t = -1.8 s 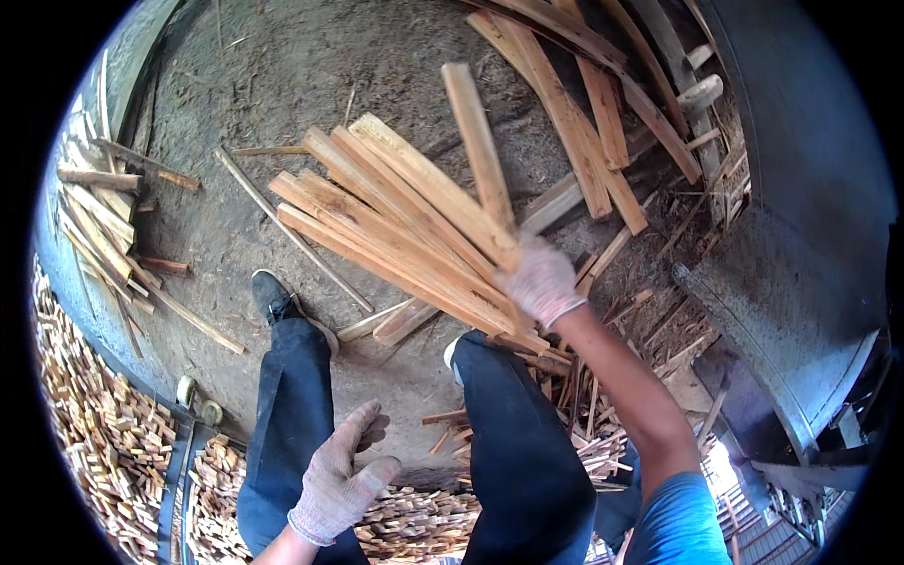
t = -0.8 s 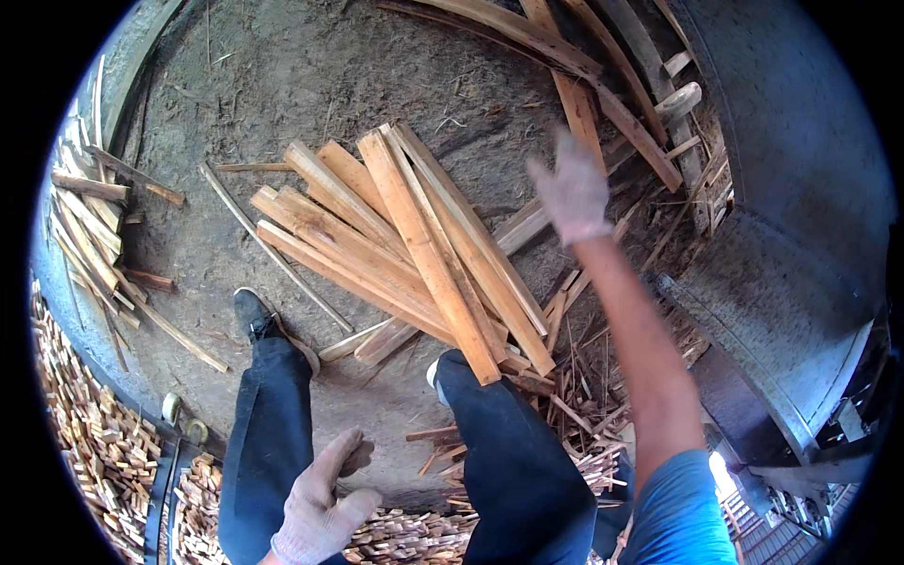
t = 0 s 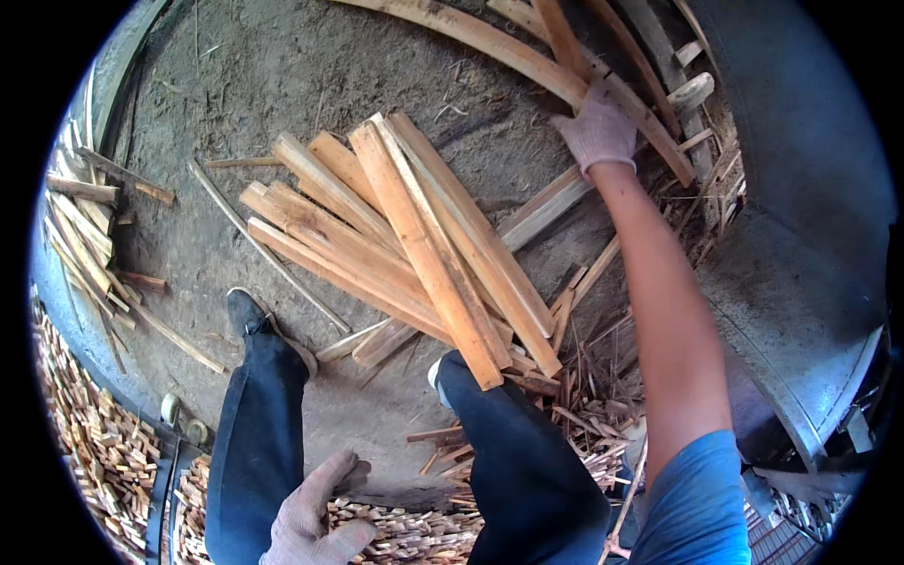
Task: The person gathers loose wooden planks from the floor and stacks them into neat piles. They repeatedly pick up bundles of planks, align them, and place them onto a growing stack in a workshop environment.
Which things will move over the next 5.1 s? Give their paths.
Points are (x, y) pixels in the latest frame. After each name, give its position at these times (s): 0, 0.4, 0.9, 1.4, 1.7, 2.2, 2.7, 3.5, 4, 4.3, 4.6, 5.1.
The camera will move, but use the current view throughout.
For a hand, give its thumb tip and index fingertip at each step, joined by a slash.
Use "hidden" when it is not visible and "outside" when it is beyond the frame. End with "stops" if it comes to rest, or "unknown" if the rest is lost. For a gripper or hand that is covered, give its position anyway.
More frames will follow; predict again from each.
rough pale plank: (473, 35) (448, 119) (406, 253) (406, 253) (406, 253) (406, 253) (406, 253) (406, 253) (406, 253) (406, 253) (406, 253) hidden
flat tan plank: (561, 40) (526, 169) (526, 169) (526, 169) (526, 169) (526, 169) (526, 169) (518, 150) (463, 189) (463, 189) (463, 189) hidden
thin dark stick: hidden (476, 92) (477, 183) (434, 188) hidden hidden hidden hidden hidden hidden hidden hidden
dark reddish wood strip: (636, 59) (636, 59) (636, 59) (636, 59) (632, 43) (644, 129) hidden hidden hidden hidden hidden hidden
short narrow plank: hidden hidden (609, 258) (609, 258) (609, 258) (609, 258) (609, 258) (609, 258) (602, 261) (588, 249) stops
left hand: (372, 528)/(350, 456) (381, 515)/(354, 450) (375, 488)/(360, 434) (381, 482)/(357, 429) (387, 506)/(359, 449) (387, 492)/(365, 446) (375, 479)/(359, 438) (354, 360)/(347, 349) (361, 324)/(347, 314) (346, 339)/(346, 333) (348, 312)/(347, 316) (360, 285)/(378, 272)
right hand: (569, 111)/(599, 89) (544, 229)/(566, 222) (495, 340)/(519, 324) (494, 233)/(509, 225) (646, 87)/(650, 81) (657, 210)/(673, 195) (610, 320)/(633, 294) (502, 232)/(532, 221) (575, 281)/(582, 284) (618, 293)/(612, 289) (565, 233)/(566, 215) (419, 223)/(439, 225)

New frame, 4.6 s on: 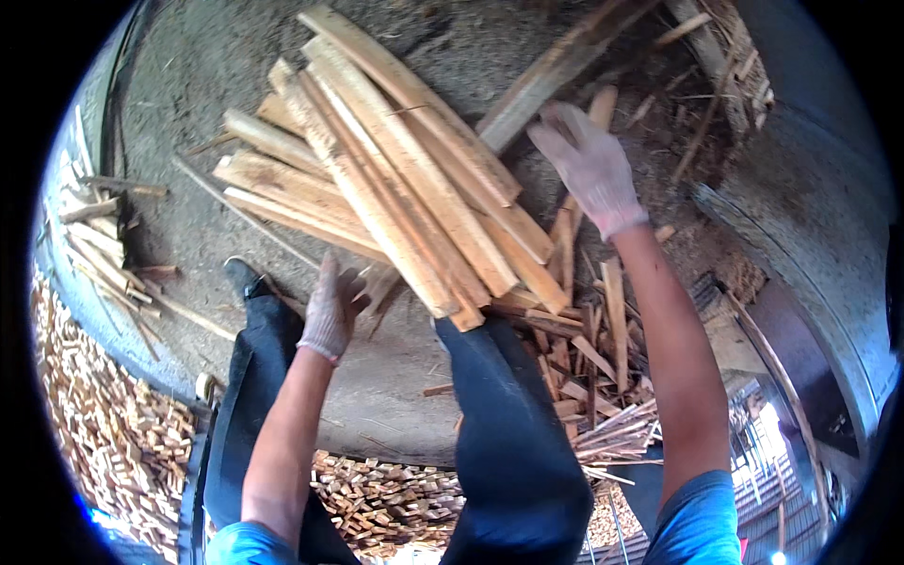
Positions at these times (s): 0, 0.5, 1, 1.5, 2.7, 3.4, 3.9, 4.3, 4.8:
first bundle of wooden planks: (388, 177) (381, 187) (385, 204) (321, 235) (189, 255) (271, 436) (382, 439) (382, 439) hidden
left hand: (326, 256)/(340, 263) (325, 224)/(360, 213) (314, 235)/(362, 211) (216, 337)/(265, 282) outside outside (394, 540)/(413, 534) (404, 544)/(398, 543) (323, 527)/(330, 512)
right hand: (536, 131)/(548, 117) (367, 149)/(409, 152) (352, 175)/(363, 170) (217, 285)/(252, 262) outside outside outside/(380, 559) outside/(191, 552) (422, 514)/(433, 489)

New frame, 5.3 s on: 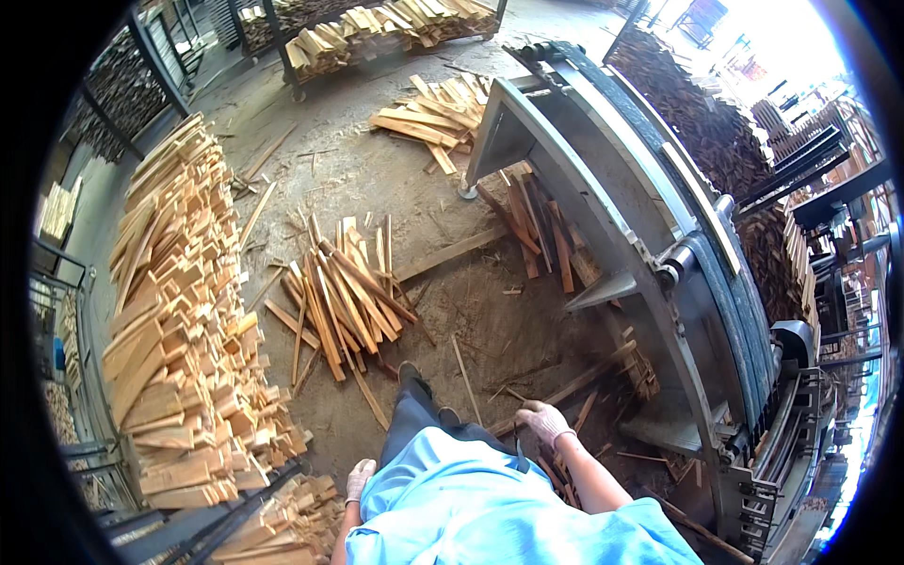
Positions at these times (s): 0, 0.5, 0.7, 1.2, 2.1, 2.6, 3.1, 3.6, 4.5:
bark-edged slab: (506, 223) (506, 223) (506, 223) (506, 223) (419, 295) (432, 285) (445, 281) (370, 282) hidden
dark bark-edged slab: hidden hidden hidden hidden (531, 219) (535, 222) (461, 234) (356, 290) hidden
slim yellow plank: hidden hidden hidden hidden hidden hidden (521, 216) (515, 214) (413, 264)
left hand: (372, 461)/(368, 460) (346, 361)/(345, 361) (371, 352)/(364, 354) (501, 310)/(486, 311) (435, 278)/(433, 284) (452, 281)/(452, 286) (466, 266)/(462, 269) (361, 297)/(350, 304) (489, 272)/(480, 268)
right hand: (517, 413)/(522, 407) (543, 372)/(545, 377) (547, 322)/(551, 330) (523, 267)/(535, 256) (500, 267)/(505, 270) (540, 225)/(547, 228) (466, 253)/(463, 260) (542, 231)/(556, 224) (534, 249)/(552, 238)

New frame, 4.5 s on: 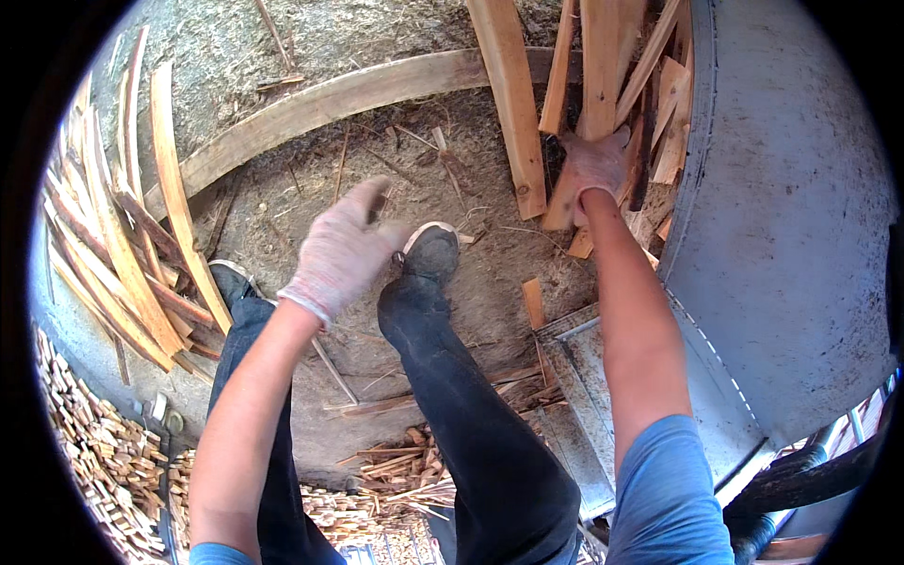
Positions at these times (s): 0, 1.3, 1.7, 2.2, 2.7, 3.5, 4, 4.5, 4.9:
wide whitish plank: (600, 64) (290, 56) stops
pair of tan planks: hidden (298, 164) (273, 183) (262, 188) (262, 188) (262, 188) (262, 188) hidden hidden
thin bark-edged strip: hidden hidden (502, 65) (297, 134) (265, 174) (147, 304) (126, 299) stops
wide orange plank: (511, 99) (511, 99) (511, 99) (518, 14) (478, 107) (261, 168) stops
bunch of narrow planks: hidden hidden hidden hidden hidden (448, 177) (434, 193) (223, 216) (205, 165)
pair of wide planks: hidden hidden hidden hidden hidden hidden (595, 62) (595, 62) (591, 42)
left hand: (401, 225)/(383, 182) (323, 191)/(260, 176) (304, 214)/(252, 181) (326, 153)/(320, 142) (307, 202)/(309, 188) (155, 278)/(154, 268) (175, 292)/(156, 269) (219, 149)/(218, 151) (330, 214)/(279, 148)
right hand: (567, 141)/(622, 134) (598, 114)/(611, 109) (494, 97)/(517, 90) (534, 75)/(563, 69) (461, 149)/(479, 141) (445, 249)/(470, 227) (438, 294)/(467, 272) (535, 129)/(598, 63) (592, 114)/(656, 79)

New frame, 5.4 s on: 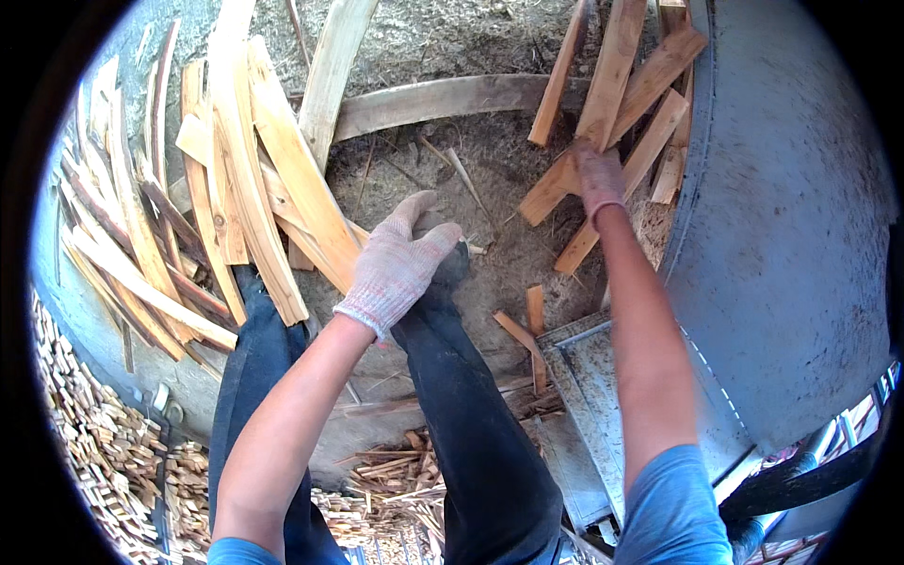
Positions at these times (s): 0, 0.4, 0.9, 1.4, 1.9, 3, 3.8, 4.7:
second bundle of wooden planks: (268, 177) (268, 177) (268, 177) (268, 177) (268, 177) (268, 177) (272, 187) (124, 538)
pair of wide planks: (610, 106) (449, 167) (236, 190) (254, 169) (254, 169) hidden hidden hidden
narrow orange slat: (624, 181) (624, 181) (575, 202) (263, 143) (263, 143) (263, 143) hidden hidden
thin reddish stick: (559, 73) (559, 73) (559, 73) (547, 26) (383, 145) hidden hidden hidden
pale narrow slat: hidden hidden hidden hidden (579, 57) (597, 49) (273, 168) hidden
left hand: (452, 229)/(422, 197) (457, 231)/(427, 215) (278, 229)/(271, 221) (231, 212)/(207, 202) (232, 221)/(211, 218) (154, 278)/(126, 260) (244, 212)/(276, 201) unknown
right hand: (579, 138)/(599, 146) (471, 260)/(489, 231) (542, 225)/(559, 222) (515, 93)/(573, 100) (381, 279)/(413, 251) (599, 108)/(645, 108) (319, 176)/(326, 186) unknown

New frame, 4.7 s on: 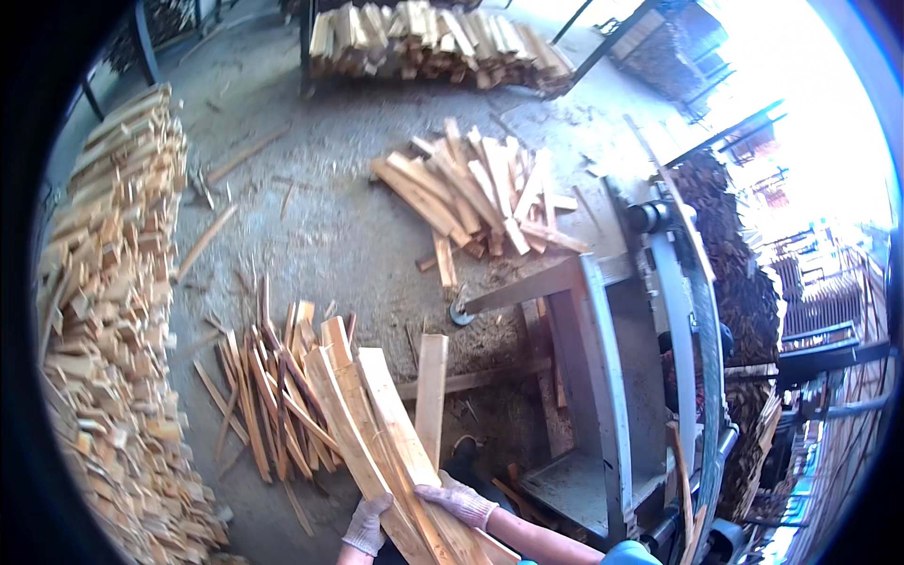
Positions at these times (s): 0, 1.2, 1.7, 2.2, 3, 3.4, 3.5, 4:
second bundle of wooden planks: (395, 452) (290, 176) (137, 160) (114, 164) hidden hidden hidden hidden
left hand: (389, 497)/(391, 478) (272, 203)/(289, 210) (101, 182)/(120, 163) (147, 236)/(149, 248) (251, 63)/(248, 72) (352, 49)/(348, 56) (380, 48)/(377, 56) (399, 39)/(394, 45)
right hand: (415, 484)/(428, 473) (308, 184)/(328, 181) (104, 141)/(128, 116) (278, 130)/(298, 132) (361, 134)/(365, 159) (321, 162)/(308, 183) (304, 141)/(295, 158) (358, 128)/(347, 149)

